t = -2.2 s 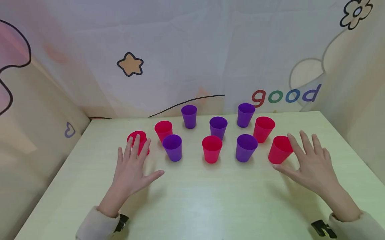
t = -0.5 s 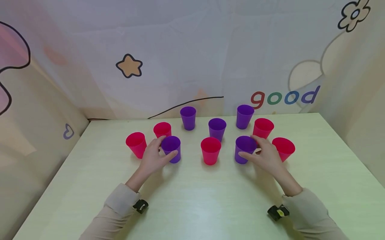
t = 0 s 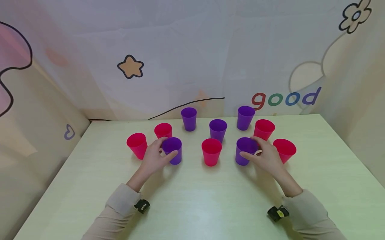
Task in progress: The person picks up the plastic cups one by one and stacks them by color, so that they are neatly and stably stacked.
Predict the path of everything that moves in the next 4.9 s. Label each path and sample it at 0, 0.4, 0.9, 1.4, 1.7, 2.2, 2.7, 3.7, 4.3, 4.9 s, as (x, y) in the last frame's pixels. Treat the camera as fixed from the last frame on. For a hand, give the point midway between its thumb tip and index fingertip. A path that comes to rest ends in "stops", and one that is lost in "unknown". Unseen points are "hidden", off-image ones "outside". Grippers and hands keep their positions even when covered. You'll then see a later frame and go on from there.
purple plastic cup: (173, 150) (174, 152) (174, 153) (174, 155) (175, 156) (175, 158) (175, 161) (176, 165) (177, 169) (178, 171)
purple plastic cup: (245, 150) (246, 151) (247, 154) (247, 156) (247, 157) (248, 159) (249, 161) (249, 167) (249, 169) (250, 172)
left hand: (176, 143) (177, 145) (177, 147) (178, 149) (178, 150) (178, 152) (179, 153) (180, 158) (181, 161) (181, 164)
right hand: (245, 143) (245, 145) (245, 146) (246, 148) (246, 149) (246, 152) (246, 153) (247, 159) (247, 161) (247, 163)

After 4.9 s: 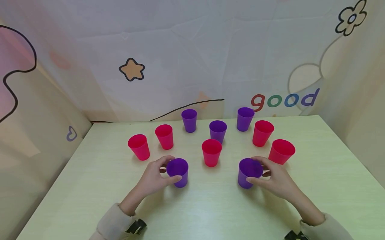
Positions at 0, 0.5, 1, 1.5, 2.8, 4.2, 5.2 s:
purple plastic cup: (178, 171) (179, 174) (179, 177) stops
purple plastic cup: (250, 172) (250, 173) (250, 175) (251, 178) (246, 178) (227, 175) (215, 169)
right hand: (247, 164) (248, 165) (248, 167) (247, 171) (243, 170) (226, 168) (215, 163)

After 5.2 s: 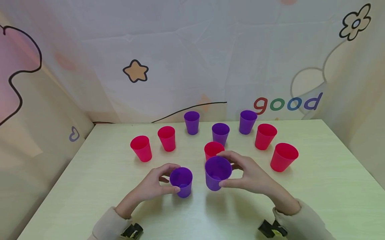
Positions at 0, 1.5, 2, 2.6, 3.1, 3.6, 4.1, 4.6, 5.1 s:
purple plastic cup: (182, 181) (181, 182) (182, 185) (183, 189) stops
purple plastic cup: (218, 172) (198, 164) (189, 164) (184, 166) (182, 169) (181, 173) (181, 175) stops
right hand: (218, 166) (199, 159) (191, 160) (186, 162) (183, 164) (183, 168) (184, 171) stops

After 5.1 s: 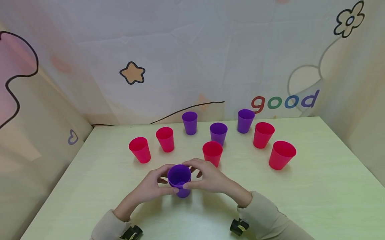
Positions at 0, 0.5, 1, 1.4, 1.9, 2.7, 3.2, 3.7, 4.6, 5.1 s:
left hand: (183, 174) (183, 174) (183, 174) (182, 174) (178, 170) stops
right hand: (185, 171) (188, 168) (202, 160) (215, 152) (224, 141) (226, 130) (223, 128) (221, 128) (220, 127) (221, 123)

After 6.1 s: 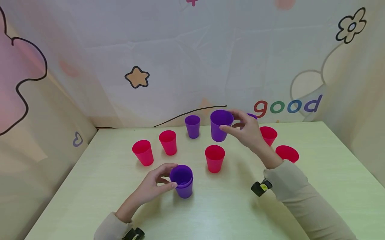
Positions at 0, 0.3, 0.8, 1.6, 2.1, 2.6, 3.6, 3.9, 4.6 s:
purple plastic cup: (182, 177) (182, 177) (182, 178) (181, 177) (182, 178) (181, 181) (183, 184) stops
purple plastic cup: (221, 125) (218, 129) (214, 137) (202, 150) (194, 154) (187, 157) (180, 162) (180, 165) (180, 170)
right hand: (224, 119) (222, 123) (217, 131) (206, 144) (198, 149) (191, 151) (185, 156) (185, 158) (185, 165)

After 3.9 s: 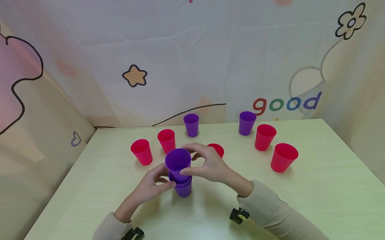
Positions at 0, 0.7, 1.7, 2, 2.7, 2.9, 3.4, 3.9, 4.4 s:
purple plastic cup: (179, 164) (179, 170) (180, 173) stops
right hand: (184, 157) (183, 164) (184, 168) (184, 168) (198, 156) (202, 151) (204, 136) (202, 128) (202, 123)

